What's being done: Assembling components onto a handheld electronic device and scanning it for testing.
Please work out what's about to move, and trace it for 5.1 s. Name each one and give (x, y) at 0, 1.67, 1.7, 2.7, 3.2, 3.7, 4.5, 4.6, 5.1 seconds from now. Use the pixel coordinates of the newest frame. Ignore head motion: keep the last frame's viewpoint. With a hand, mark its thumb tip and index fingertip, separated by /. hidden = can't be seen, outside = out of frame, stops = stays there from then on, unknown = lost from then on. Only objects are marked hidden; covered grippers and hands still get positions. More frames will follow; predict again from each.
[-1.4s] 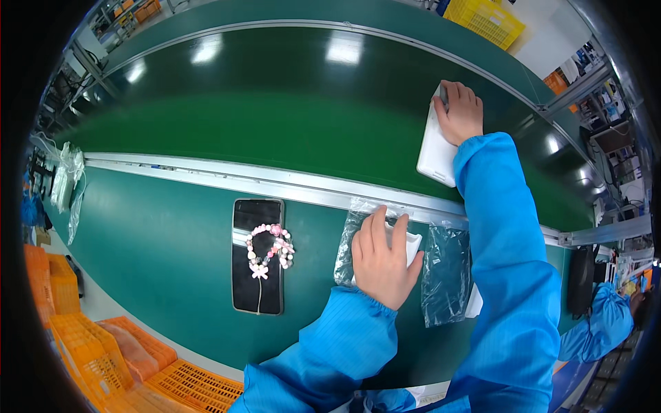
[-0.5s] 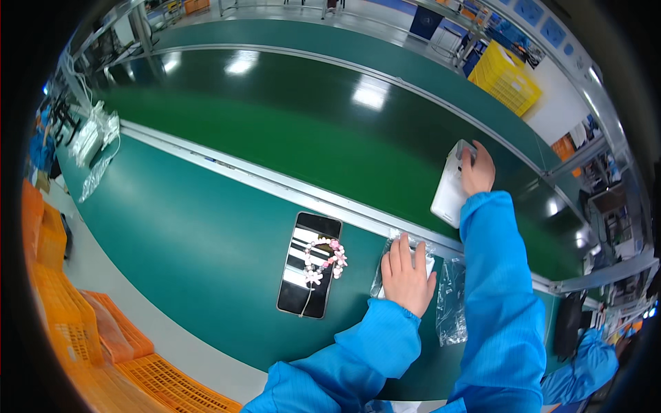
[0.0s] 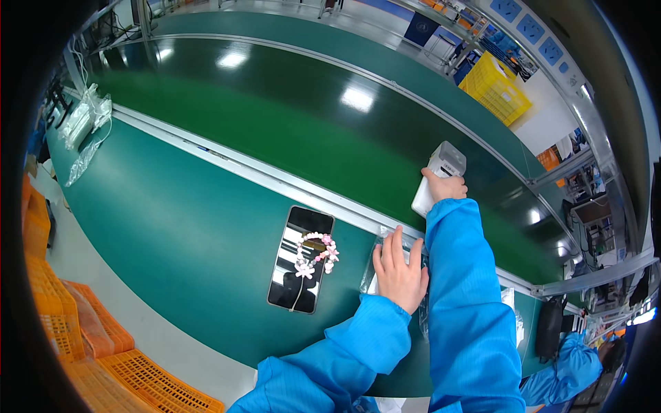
white and grey handheld payment terminal: (439, 178) (427, 302) (428, 302) (421, 298) (426, 301) (426, 301) (426, 300) (423, 299) (450, 316)
left hand: (420, 270)/(417, 239) (428, 274)/(446, 259) (429, 275)/(447, 260) (428, 274)/(441, 251) (438, 278)/(444, 256) (435, 272)/(440, 256) (435, 274)/(440, 251) (429, 269)/(433, 248) (426, 261)/(447, 267)
right hand: (423, 171)/(457, 183) (431, 317)/(441, 278) (432, 318)/(441, 278) (423, 318)/(420, 281) (424, 319)/(426, 282) (427, 318)/(419, 283) (427, 313)/(419, 282) (421, 317)/(420, 282) (487, 310)/(443, 295)

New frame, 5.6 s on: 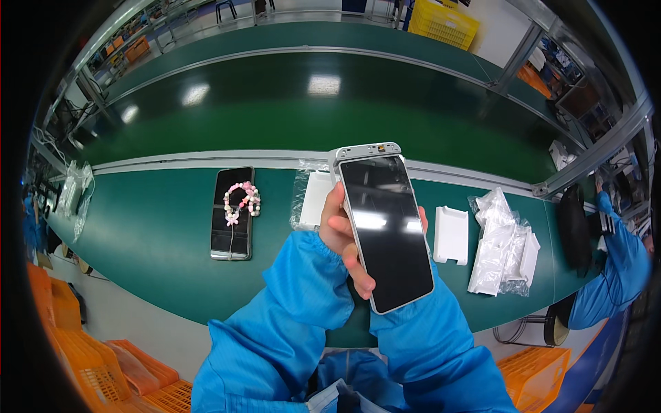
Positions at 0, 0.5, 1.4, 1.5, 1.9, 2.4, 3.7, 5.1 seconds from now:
white and grey handheld payment terminal: (384, 227) (345, 205) (334, 211) (338, 211) (327, 210) (329, 210) (333, 212) (345, 218)
left hand: (333, 184)/(391, 175) (291, 159)/(358, 160) (295, 162)/(350, 159) (294, 162)/(351, 159) (282, 162)/(340, 161) (285, 161)/(344, 159) (289, 161)/(349, 161) (290, 175)/(362, 155)
right hand: (424, 207)/(347, 201) (380, 210)/(348, 201) (369, 213)/(339, 205) (370, 213)/(340, 205) (361, 210)/(330, 205) (364, 210)/(331, 203) (369, 212)/(338, 205) (382, 214)/(320, 223)

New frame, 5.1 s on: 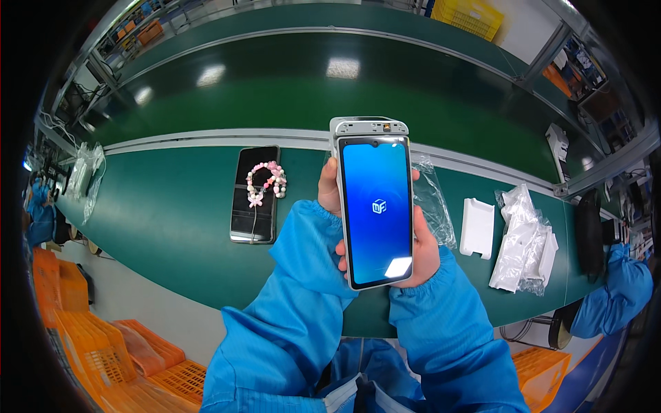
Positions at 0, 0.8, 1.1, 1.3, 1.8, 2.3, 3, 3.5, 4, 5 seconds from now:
white and grey handheld payment terminal: (376, 204) (389, 166) (390, 172) (391, 175) (407, 189) (406, 196) (421, 92) (379, 73) (382, 86) (350, 62)
white plastic battery cover: hidden hidden hidden hidden (344, 168) (344, 168) (344, 168) (344, 168) (344, 168) (361, 163)
left hand: (320, 156)/(395, 140) (394, 178)/(364, 112) (390, 167)/(352, 118) (387, 170)/(361, 125) (394, 174)/(375, 139) (403, 174)/(372, 139) (348, 156)/(346, 143) (388, 180)/(380, 154) (386, 181)/(380, 156) (360, 138)/(353, 136)
right hand: (413, 202)/(350, 209) (400, 219)/(378, 194) (395, 218)/(383, 189) (404, 207)/(386, 191) (405, 204)/(396, 192) (410, 200)/(382, 198) (455, 83)/(412, 81) (402, 62)/(370, 67) (408, 74)/(386, 82) (411, 191)/(407, 172)

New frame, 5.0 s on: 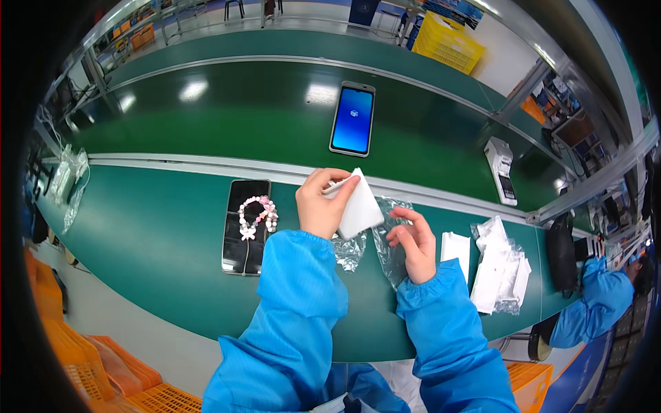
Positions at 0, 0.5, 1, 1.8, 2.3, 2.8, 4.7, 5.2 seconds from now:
white plastic battery cover: (357, 205) (385, 223) (465, 184) (490, 182) (484, 176) (479, 176) (459, 177) (459, 177)
left hand: (352, 178)/(345, 175) (372, 194)/(365, 193) (349, 189)/(355, 190) (364, 204)/(367, 201) (367, 204)/(367, 199) (368, 205)/(369, 201) (374, 212)/(376, 206) (372, 212)/(375, 207)
right hand: (397, 228)/(393, 210) (371, 252)/(391, 209) (445, 209)/(465, 182) (484, 192)/(493, 178) (477, 190)/(485, 174) (473, 188)/(481, 172) (462, 168)/(454, 120) (455, 162)/(446, 117)

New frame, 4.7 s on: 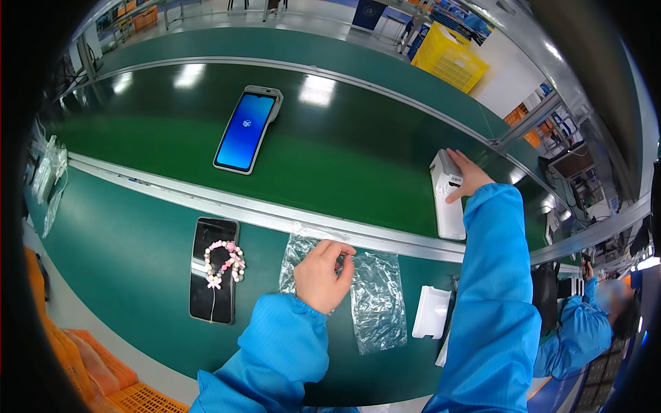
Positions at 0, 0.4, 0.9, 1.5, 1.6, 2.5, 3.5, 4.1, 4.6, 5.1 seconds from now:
white and grey handheld payment terminal: (447, 194) (447, 194) (436, 191) (428, 189) (425, 189) (415, 180) (425, 249) (475, 296) (441, 275) (426, 279)
white plastic battery cover: (449, 217) (449, 217) (438, 215) (431, 213) (428, 213) (411, 210) hidden hidden hidden hidden
right hand: (450, 205)/(449, 151) (444, 199)/(440, 148) (439, 197)/(436, 146) (430, 194)/(429, 143) (428, 193)/(428, 141) (392, 184)/(430, 173) (479, 237)/(432, 177) (534, 287)/(490, 235) (483, 284)/(450, 210) (455, 264)/(420, 222)

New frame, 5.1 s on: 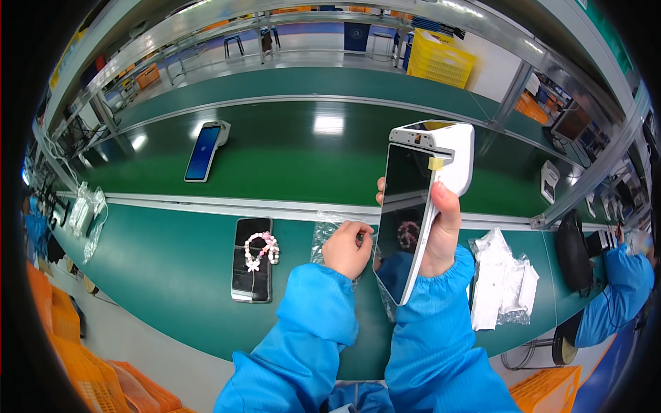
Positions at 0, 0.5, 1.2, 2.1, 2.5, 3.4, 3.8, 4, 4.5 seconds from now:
white and grey handheld payment terminal: (416, 206) (418, 207) (416, 208) (417, 209) (423, 211) (367, 233) (348, 229) (343, 234) (351, 254)
white plastic battery cover: hidden hidden hidden hidden hidden (375, 283) (368, 252) (364, 260) (372, 297)
right hand: (434, 187)/(402, 166) (433, 183)/(404, 167) (430, 182)/(403, 167) (432, 176)/(406, 162) (445, 180)/(411, 162) (350, 209)/(375, 190) (418, 262)/(402, 260) (418, 275)/(384, 284) (420, 308)/(393, 283)

